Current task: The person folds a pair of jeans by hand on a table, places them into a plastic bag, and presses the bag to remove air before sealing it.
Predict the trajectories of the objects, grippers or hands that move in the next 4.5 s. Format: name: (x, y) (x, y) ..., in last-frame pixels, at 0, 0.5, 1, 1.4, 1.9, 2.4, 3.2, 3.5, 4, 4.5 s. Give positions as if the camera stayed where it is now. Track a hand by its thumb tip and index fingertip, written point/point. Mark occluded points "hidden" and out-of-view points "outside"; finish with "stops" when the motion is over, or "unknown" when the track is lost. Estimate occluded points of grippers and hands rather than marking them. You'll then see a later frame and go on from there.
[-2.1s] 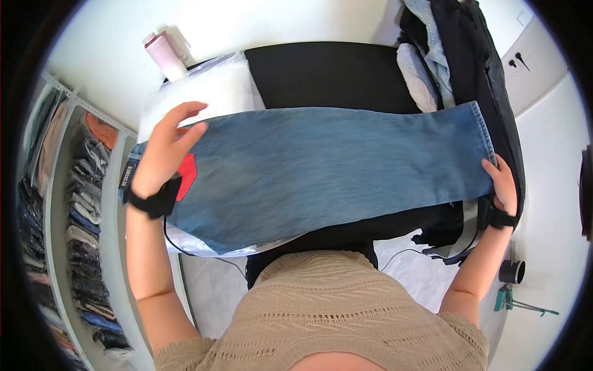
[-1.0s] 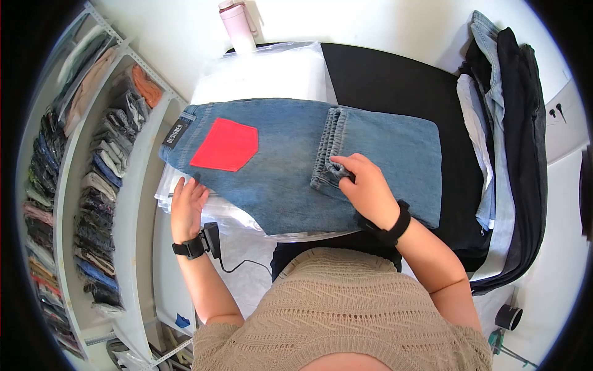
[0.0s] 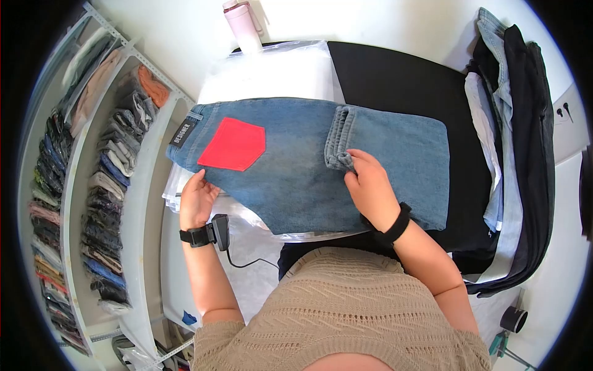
blue jeans with red pocket: (310, 167) (311, 168) (366, 141) (383, 165) (380, 168) (374, 172) (389, 152) (429, 155) (451, 170) (445, 169)
left hand: (201, 170)/(209, 166) (201, 152)/(209, 146) (341, 160)/(348, 129) (318, 222)/(332, 184) (290, 217)/(314, 192) (299, 204)/(299, 171) (301, 217)/(304, 171) (335, 235)/(339, 172) (374, 253)/(388, 236) (217, 231)/(210, 222)
right hand: (348, 175)/(348, 161) (336, 201)/(333, 175) (343, 227)/(337, 200) (455, 173)/(458, 161) (448, 167)/(445, 165) (449, 173)/(443, 174) (466, 239)/(482, 193) (528, 201)/(535, 158) (507, 132)/(492, 109) (478, 138)/(476, 122)

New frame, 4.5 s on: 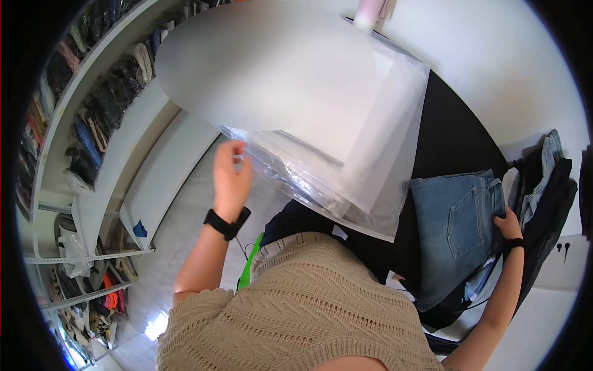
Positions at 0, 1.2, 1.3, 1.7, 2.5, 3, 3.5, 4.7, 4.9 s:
blue jeans with red pocket: (456, 227) (485, 226) (485, 226) (485, 226) (485, 226) (455, 230) (451, 229) (467, 242) (463, 234)
clear plastic zip bag: (329, 144) (351, 104) (352, 105) (344, 144) (348, 123) (340, 130) stops
left hand: (251, 160)/(249, 147) (239, 90)/(247, 93) (237, 91)/(246, 93) (228, 137)/(254, 142) (280, 128)/(280, 97) (324, 148)/(331, 111) (422, 261)/(444, 243) (458, 254)/(461, 258) (445, 265)/(444, 265)
right hand: (496, 220)/(501, 207) (407, 209)/(401, 202) (433, 188)/(424, 183) (480, 177)/(471, 167) (467, 182)/(464, 170) (493, 223)/(505, 213) (486, 225)/(495, 216) (446, 277)/(479, 260) (457, 267)/(483, 252)

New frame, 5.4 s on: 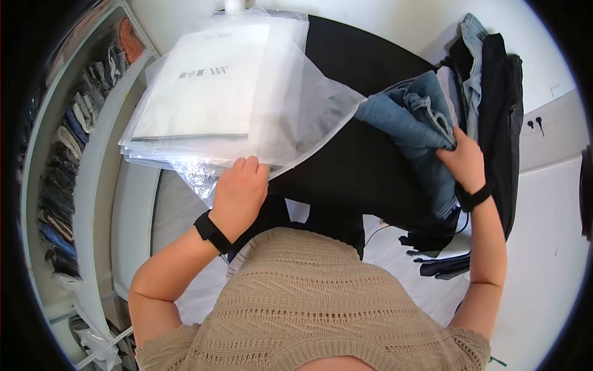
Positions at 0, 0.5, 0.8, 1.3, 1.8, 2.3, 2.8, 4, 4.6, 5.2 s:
blue jeans with red pocket: (419, 130) (481, 165) (431, 179) (417, 171) (344, 147) (352, 119) (302, 79) (417, 56) (431, 72) (448, 90)
clear plastic zip bag: (246, 111) (254, 88) (253, 93) (254, 93) (256, 84) (265, 80) (298, 80) (381, 47) (393, 61) (414, 105)
left hand: (265, 186)/(260, 179) (289, 134)/(275, 133) (297, 135)/(288, 143) (271, 152)/(293, 137) (247, 121)/(268, 54) (227, 95)/(282, 33) (381, 142)/(434, 119) (369, 110)/(380, 82) (379, 96)/(383, 86) (328, 201)/(333, 196)
right hand: (443, 149)/(451, 134) (490, 201)/(499, 184) (448, 213)/(456, 194) (443, 210)/(449, 186) (392, 180)/(396, 158) (386, 131)/(392, 117) (357, 108)/(354, 100) (425, 112)/(433, 89) (430, 120)/(443, 99) (466, 105)/(462, 104)

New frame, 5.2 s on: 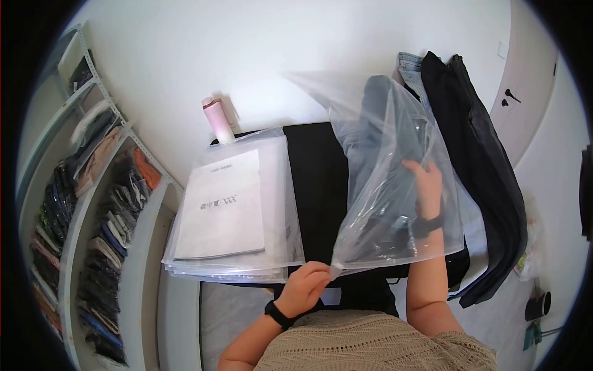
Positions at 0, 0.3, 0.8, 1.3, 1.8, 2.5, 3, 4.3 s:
blue jeans with red pocket: (389, 158) (374, 187) (351, 199) (345, 210) (344, 218) (322, 203) (319, 199) (342, 176)
clear plastic zip bag: (389, 172) (374, 196) (359, 211) (355, 226) (355, 234) (340, 232) (340, 224) (360, 197)
left hand: (327, 281)/(329, 276) (292, 252)/(289, 232) (267, 182)/(275, 177) (272, 230)/(269, 221) (330, 299)/(324, 307) (326, 311)/(321, 319) (320, 307)/(318, 314) (302, 242)/(302, 253)
right hand: (408, 160)/(409, 158) (388, 181)/(402, 175) (360, 191)/(374, 169) (362, 259)/(360, 244) (371, 239)/(366, 242) (324, 227)/(321, 230) (355, 188)/(352, 194) (440, 223)/(438, 219)

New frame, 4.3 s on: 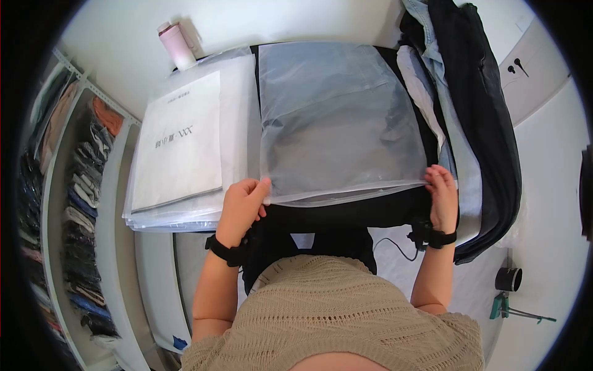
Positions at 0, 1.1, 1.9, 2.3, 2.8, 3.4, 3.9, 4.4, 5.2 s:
clear plastic zip bag: (341, 125) (312, 147) (296, 148) (287, 155) (293, 161) (293, 161) (293, 161) (290, 149) (305, 153)
left hand: (265, 180)/(265, 194) (218, 211)/(220, 221) (214, 220)/(217, 233) (223, 243)/(234, 252) (217, 261)/(227, 269) (218, 263)/(226, 269) (181, 264)/(191, 271) (213, 222)/(220, 230) (206, 225)/(207, 239)
right hand: (436, 172)/(434, 167) (403, 181)/(406, 184) (298, 233)/(295, 227) (304, 230)/(302, 230) (261, 237)/(266, 234) (260, 244)/(269, 240) (315, 243)/(319, 242) (257, 250)/(251, 247) (272, 236)/(268, 230)

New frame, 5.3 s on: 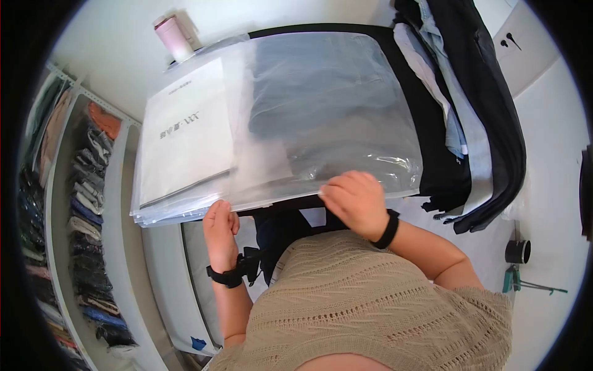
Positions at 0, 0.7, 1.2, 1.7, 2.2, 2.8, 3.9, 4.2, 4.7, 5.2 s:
blue jeans with red pocket: (322, 83) (322, 83) (326, 83) (338, 99) stops
clear plastic zip bag: (320, 122) (328, 129) (329, 127) (338, 149) (339, 143) (342, 136) (335, 116) (334, 118) (334, 116) (343, 122)
left hand: (226, 202)/(227, 217) (214, 195)/(221, 191) (230, 180)/(245, 154) (244, 188)/(252, 155) (247, 185)/(256, 166) (249, 146)/(258, 159) (235, 119)/(247, 131) (231, 121)/(244, 136) (246, 176)/(246, 173) (254, 144)/(260, 147)
right hand: (327, 199)/(326, 192) (437, 156)/(434, 142) (421, 138)/(418, 115) (423, 169)/(431, 130) (435, 155)/(428, 141) (436, 137)/(426, 156) (422, 94)/(421, 110) (436, 133)/(430, 133) (443, 137)/(435, 143) (446, 150)/(440, 158)

